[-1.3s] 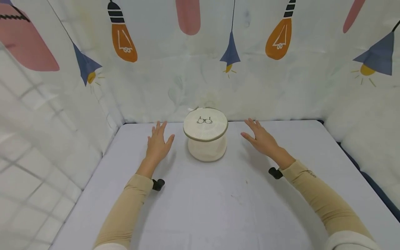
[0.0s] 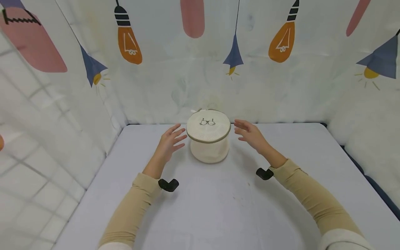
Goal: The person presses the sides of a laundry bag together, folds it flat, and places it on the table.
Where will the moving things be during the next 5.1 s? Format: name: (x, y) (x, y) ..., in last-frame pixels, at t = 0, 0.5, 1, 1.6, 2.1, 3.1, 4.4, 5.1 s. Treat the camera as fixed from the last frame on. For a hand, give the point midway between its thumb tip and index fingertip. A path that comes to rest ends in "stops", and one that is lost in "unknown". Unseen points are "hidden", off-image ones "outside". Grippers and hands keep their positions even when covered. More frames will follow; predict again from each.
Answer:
left hand: (173, 127) (176, 127) (178, 127) (181, 128) (181, 128) (183, 131) (183, 134) (183, 137)
right hand: (230, 125) (225, 124) (223, 123) (223, 124) (223, 125) (223, 128) (222, 130) (221, 133)

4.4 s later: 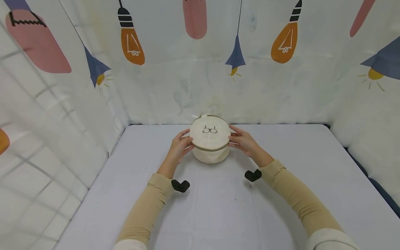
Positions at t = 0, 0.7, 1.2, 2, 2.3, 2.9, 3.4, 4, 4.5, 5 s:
left hand: (185, 134) (185, 137) (185, 137) (186, 140) (186, 140) (187, 142) (189, 142) (189, 142) (189, 142) (193, 140)
right hand: (224, 131) (222, 134) (222, 134) (221, 137) (221, 138) (221, 137) (221, 137) (220, 139) (220, 139) (216, 137)

